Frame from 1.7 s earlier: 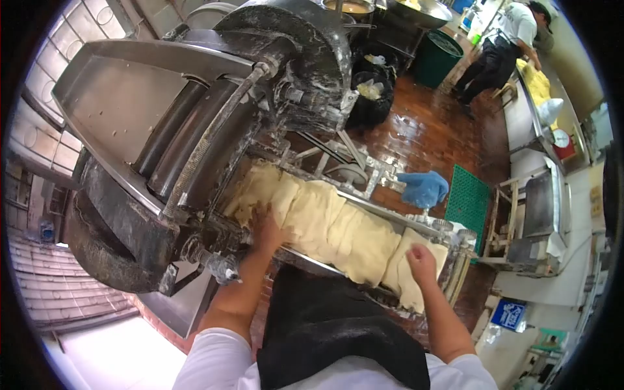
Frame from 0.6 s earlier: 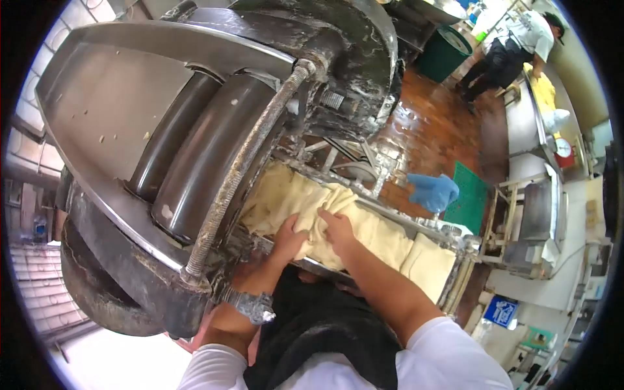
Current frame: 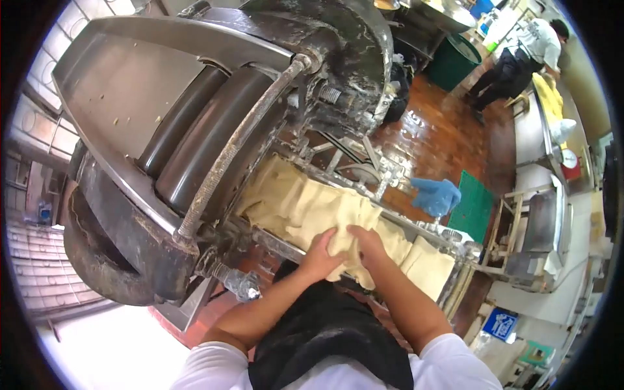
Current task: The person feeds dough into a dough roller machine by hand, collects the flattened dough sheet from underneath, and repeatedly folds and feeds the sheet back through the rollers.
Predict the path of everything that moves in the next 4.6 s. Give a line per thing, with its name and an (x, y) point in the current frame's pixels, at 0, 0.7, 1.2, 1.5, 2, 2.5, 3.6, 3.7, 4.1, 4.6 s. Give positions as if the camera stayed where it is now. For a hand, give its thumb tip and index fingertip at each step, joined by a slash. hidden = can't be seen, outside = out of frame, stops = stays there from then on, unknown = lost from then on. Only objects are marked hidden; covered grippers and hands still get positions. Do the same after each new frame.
large pale dough sheet: (336, 224) (336, 228) (327, 223) (307, 213) (311, 210) (312, 212) (362, 240) (365, 242) (371, 245) (386, 251)
left hand: (342, 254)/(333, 227) (271, 209)/(259, 214) (274, 219)/(275, 223) (268, 214)/(273, 221) (277, 218)/(277, 215) (270, 208)/(287, 214) (349, 239)/(333, 218) (351, 238)/(335, 219) (362, 241)/(348, 225) (381, 254)/(371, 230)
right hand: (351, 226)/(351, 223) (378, 235)/(371, 235) (397, 227)/(405, 218) (315, 188)/(321, 181) (272, 212)/(278, 191) (284, 204)/(289, 199) (398, 251)/(397, 256) (395, 252)/(393, 258) (390, 244)/(383, 248) (400, 260)/(397, 255)

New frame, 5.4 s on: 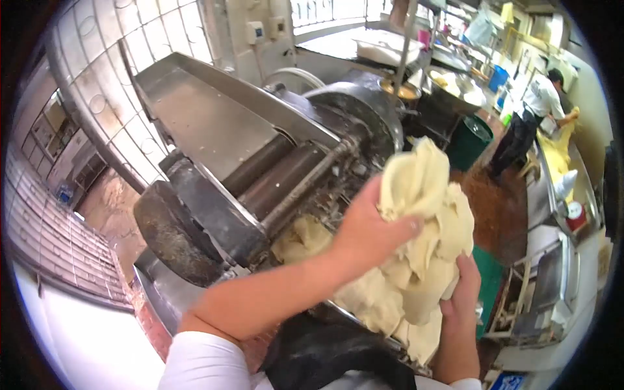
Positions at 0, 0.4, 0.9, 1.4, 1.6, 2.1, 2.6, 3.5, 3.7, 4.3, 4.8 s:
large pale dough sheet: (427, 229) (231, 68) (210, 124) (215, 129) (210, 130) (234, 135) (250, 154) (257, 152) (257, 156) (306, 229) (331, 238)
left hand: (421, 217)/(406, 177) (190, 40)/(200, 41) (200, 99)/(195, 102) (202, 119)/(194, 114) (202, 120)/(196, 114) (221, 115)/(230, 115) (223, 144)/(222, 139) (239, 146)/(238, 138) (239, 145)/(237, 143) (251, 149)/(243, 143) (305, 295)/(310, 285)
right hand: (460, 250)/(450, 233) (267, 45)/(265, 46) (220, 120)/(227, 117) (232, 126)/(238, 120) (212, 118)/(217, 106) (257, 125)/(266, 119) (369, 195)/(367, 197) (288, 188)/(275, 187) (288, 188)/(275, 187) (317, 220)/(316, 219) (358, 245)/(354, 240)

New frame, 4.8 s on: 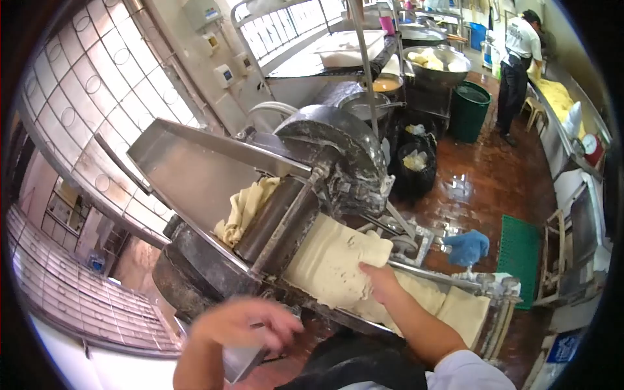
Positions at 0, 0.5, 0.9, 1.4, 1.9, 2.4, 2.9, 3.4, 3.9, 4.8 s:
large pale dough sheet: (333, 261) (356, 269) (366, 279) (343, 267) (357, 275) (400, 277) (390, 290) (282, 187) (202, 158) (232, 195)
left hand: (283, 330)/(292, 319) (311, 257)/(320, 254) (305, 246)/(306, 241) (362, 258)/(353, 241) (365, 272)/(357, 256) (382, 267)/(375, 248) (393, 260)/(412, 252) (200, 148)/(221, 125) (159, 136)/(172, 127) (190, 159)/(199, 159)
right hand: (360, 263)/(358, 257) (404, 276)/(403, 267) (435, 291)/(434, 277) (377, 255)/(376, 243) (399, 277)/(389, 283) (473, 245)/(437, 236) (448, 252)/(433, 252) (441, 281)/(433, 283) (422, 270)/(414, 273) (336, 248)/(323, 258)

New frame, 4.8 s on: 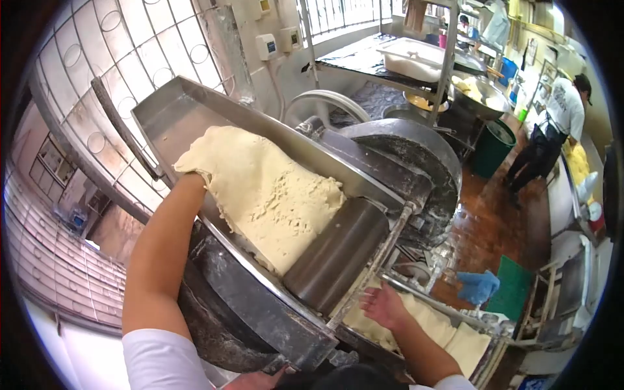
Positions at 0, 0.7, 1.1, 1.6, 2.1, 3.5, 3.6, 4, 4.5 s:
large pale dough sheet: (265, 195) (271, 205) (273, 207) (366, 288) (384, 296) (438, 339) (439, 336) (391, 251) (302, 207)
left hand: (219, 139)/(230, 140) (234, 183)/(228, 168) (240, 178)/(232, 155) outside (341, 327)/(332, 320) (467, 330)/(476, 314) (482, 341)/(493, 323) (445, 232)/(459, 203) (207, 111)/(219, 117)
right hand: (383, 280)/(364, 288) (337, 245)/(322, 245) (360, 268)/(355, 265) (399, 294)/(392, 289) (445, 317)/(439, 311) (480, 344)/(478, 339) (477, 343)/(474, 337) (452, 325)/(447, 316) (419, 275)/(410, 264)

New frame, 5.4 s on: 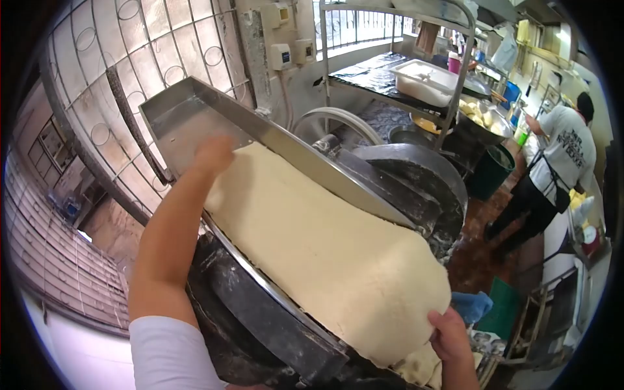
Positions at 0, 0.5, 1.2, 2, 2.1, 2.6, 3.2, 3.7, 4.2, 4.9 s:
large pale dough sheet: (322, 252) (314, 248) (314, 245) (309, 241) stops
small folded dough piece: (468, 369) (468, 369) (468, 369) (468, 369) (468, 369) (468, 369) (468, 369) (459, 373) (455, 365) (447, 359)
left hand: (230, 151)/(230, 141) (267, 163)/(270, 163) (267, 161)/(267, 157) (418, 373)/(415, 370) (420, 377)/(416, 373) outside/(420, 374) outside/(395, 383) outside/(430, 380) (420, 363)/(418, 368) (446, 371)/(448, 361)
right hand: (438, 309)/(431, 296) (424, 324)/(419, 321) (421, 329)/(417, 323) (423, 374)/(432, 361) (416, 383)/(425, 375) (513, 361)/(511, 354) (475, 345)/(479, 341) (461, 375)/(466, 377) (450, 354)/(448, 351) (449, 371)/(451, 376)

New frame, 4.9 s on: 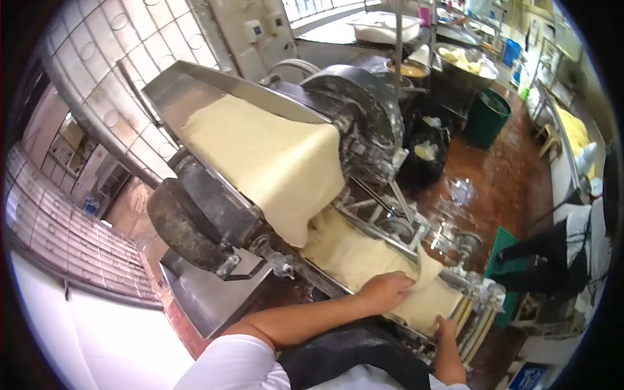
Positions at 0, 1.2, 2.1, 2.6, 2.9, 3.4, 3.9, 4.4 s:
large pale dough sheet: (271, 164) (271, 164) (279, 174) (277, 135) (270, 96) (237, 130) (239, 143) (241, 150)
small folded dough piece: (424, 292) (329, 245) (331, 232) hidden hidden hidden hidden hidden
left hand: (406, 293)/(409, 281) (190, 82)/(180, 77) (192, 228)/(206, 177) (294, 262)/(293, 255) (238, 92)/(244, 92) (224, 103)/(223, 91) (227, 118)/(229, 102) (232, 119)/(214, 98)
right hand: (437, 316)/(442, 322) (375, 214)/(372, 220) (353, 215)/(339, 214) (324, 71)/(318, 66) (239, 22)/(237, 24) (358, 104)/(350, 104) (406, 203)/(395, 202) (314, 183)/(298, 186)

